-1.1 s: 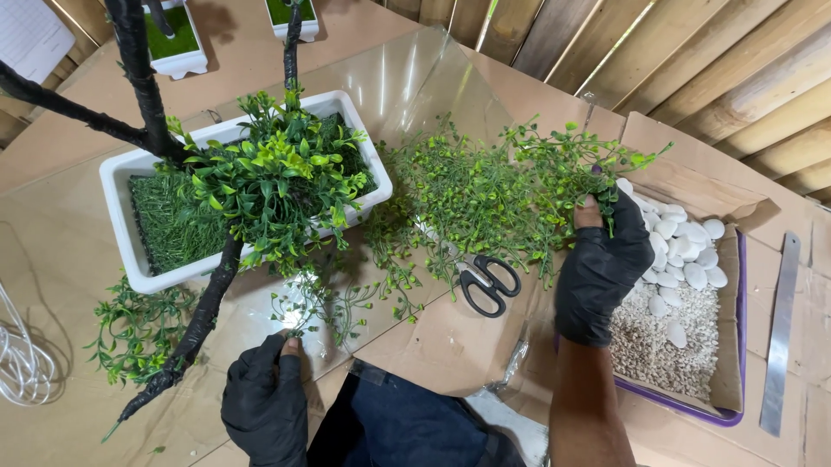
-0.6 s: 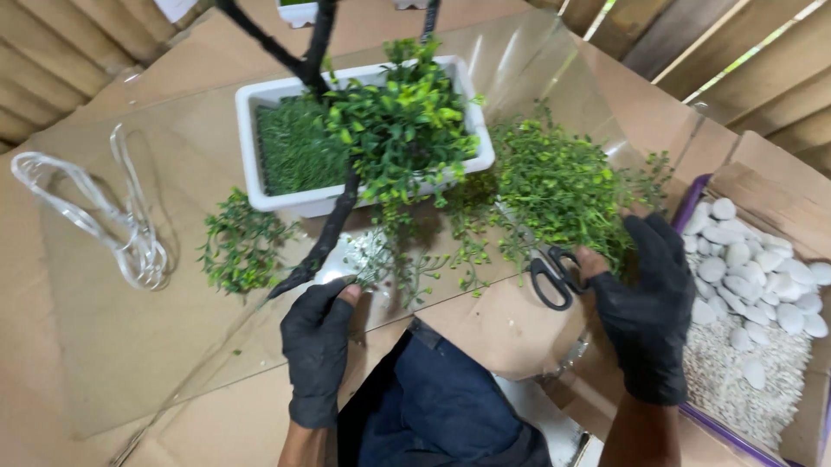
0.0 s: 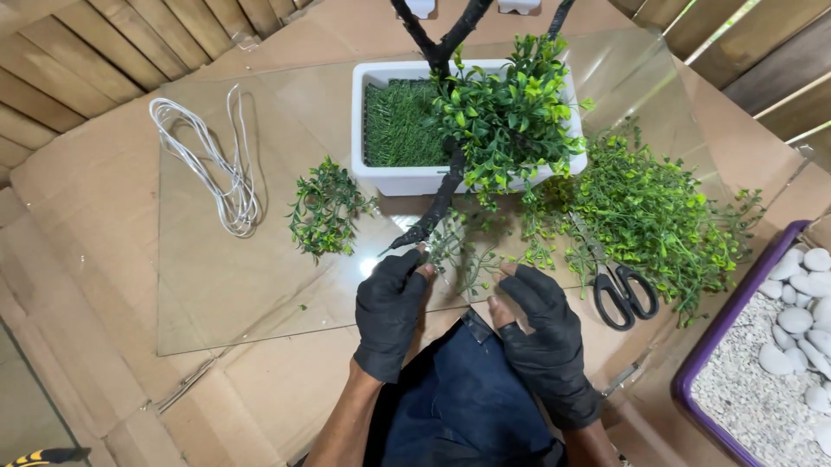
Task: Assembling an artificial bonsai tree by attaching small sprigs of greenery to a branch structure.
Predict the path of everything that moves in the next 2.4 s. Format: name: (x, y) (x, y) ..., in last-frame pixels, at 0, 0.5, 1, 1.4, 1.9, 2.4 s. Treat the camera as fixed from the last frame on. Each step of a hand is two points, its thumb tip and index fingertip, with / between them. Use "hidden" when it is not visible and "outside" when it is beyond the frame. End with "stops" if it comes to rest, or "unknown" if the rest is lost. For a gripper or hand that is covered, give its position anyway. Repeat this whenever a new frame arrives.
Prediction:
small dark green leafy sprig: (321, 211) (321, 211) (317, 198) (327, 241) (457, 343) (464, 354)
left hand: (427, 270)/(420, 250) (295, 228)/(288, 205) (289, 195)/(283, 177) (311, 247)/(301, 225) (442, 324)/(438, 312) (461, 325)/(454, 318)
right hand: (495, 302)/(503, 281) (489, 292)/(496, 278) (486, 291)/(491, 281) (487, 292)/(493, 281) (478, 353)/(483, 316) (483, 358)/(482, 328)

